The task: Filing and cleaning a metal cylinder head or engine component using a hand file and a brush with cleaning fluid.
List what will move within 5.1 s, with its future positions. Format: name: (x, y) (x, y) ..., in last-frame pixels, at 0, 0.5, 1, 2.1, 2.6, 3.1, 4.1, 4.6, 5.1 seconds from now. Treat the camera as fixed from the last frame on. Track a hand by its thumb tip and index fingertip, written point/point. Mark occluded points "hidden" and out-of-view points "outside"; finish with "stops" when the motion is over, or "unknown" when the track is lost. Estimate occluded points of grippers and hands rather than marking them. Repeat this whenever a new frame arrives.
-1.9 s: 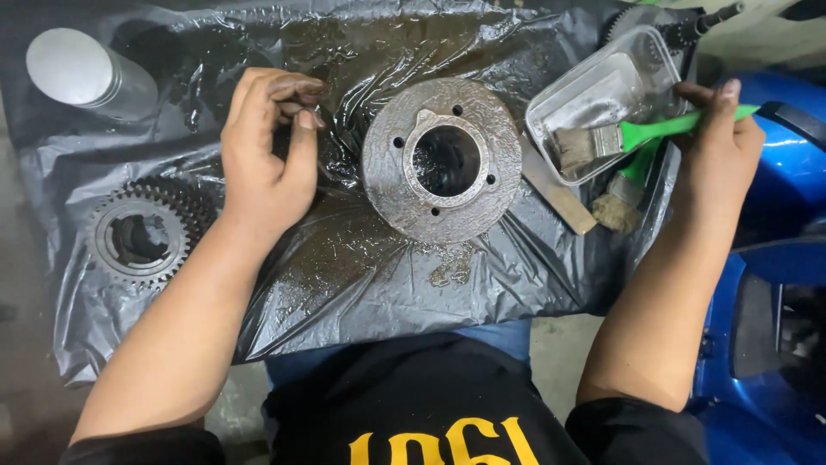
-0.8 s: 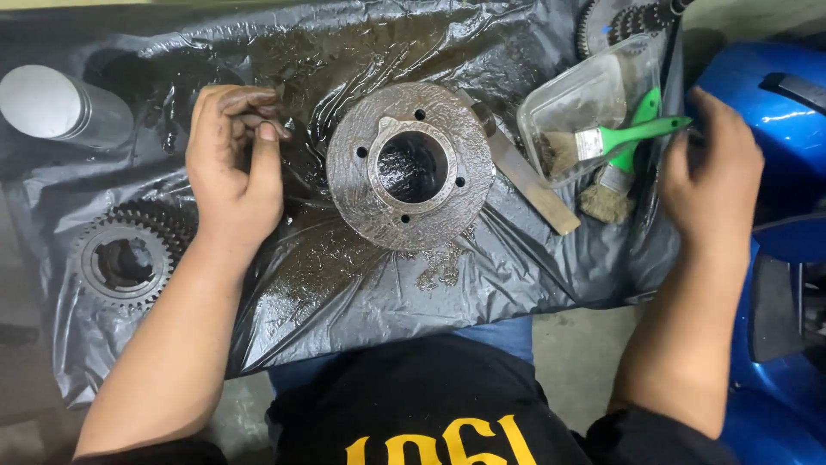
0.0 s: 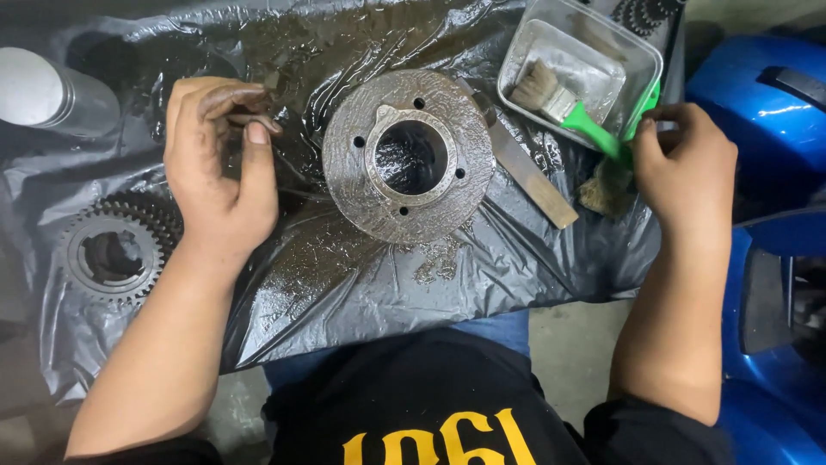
flat metal hand file: (525, 168) (520, 161) (539, 175) (490, 130) (468, 133) (440, 140) (455, 115) (452, 71) (460, 179)
left hand: (254, 118)/(257, 93) (255, 123)/(257, 95) (253, 119)/(255, 93) (253, 121)/(249, 82) (266, 182)/(301, 100) (283, 183)/(322, 119) (258, 190)/(317, 115) (259, 179)/(320, 112) (274, 239)/(324, 110)
right hand: (650, 124)/(648, 121) (549, 202)/(573, 180) (572, 207)/(586, 200) (521, 224)/(554, 154) (545, 224)/(546, 175) (526, 233)/(518, 180) (562, 130)/(560, 108) (538, 28)/(524, 33) (484, 73)/(521, 92)

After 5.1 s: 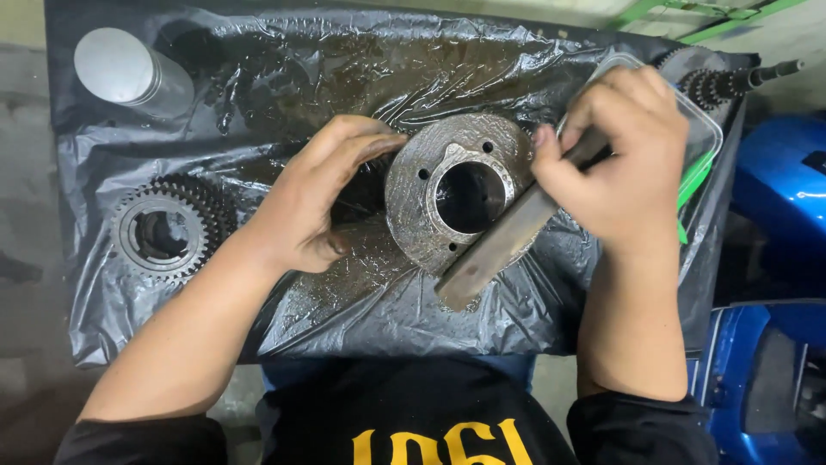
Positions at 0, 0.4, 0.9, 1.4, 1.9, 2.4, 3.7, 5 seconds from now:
flat metal hand file: (516, 227) (512, 234) (542, 203) (574, 179) (553, 182) (511, 231) (527, 229) (508, 238)
left hand: (333, 258)/(394, 137) (341, 270)/(395, 136) (409, 280)/(397, 138) (406, 273)/(398, 136) (404, 274)/(391, 138) (404, 276)/(395, 138) (406, 272)/(394, 138) (410, 274)/(398, 138)
right hand: (549, 123)/(583, 148) (562, 126)/(587, 152) (607, 115)/(618, 134) (635, 106)/(644, 121) (616, 103)/(633, 124) (569, 134)/(580, 149) (593, 125)/(605, 157) (569, 139)/(581, 166)

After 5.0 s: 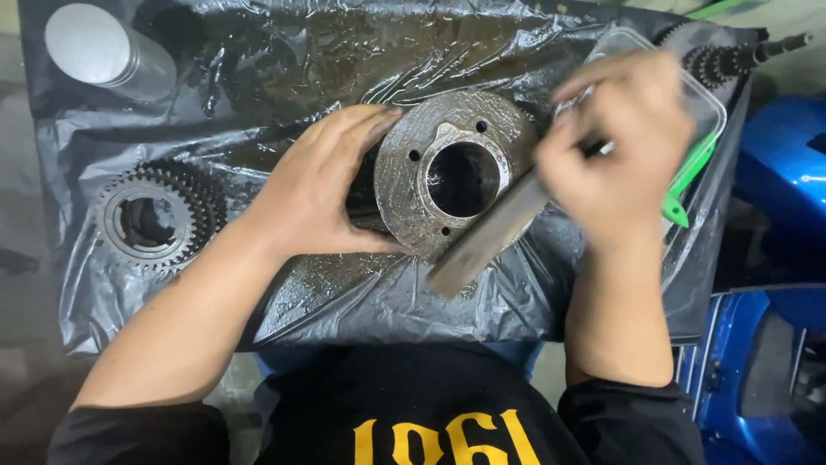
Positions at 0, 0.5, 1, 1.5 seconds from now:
flat metal hand file: (506, 220) (505, 237) (504, 239) (515, 229)

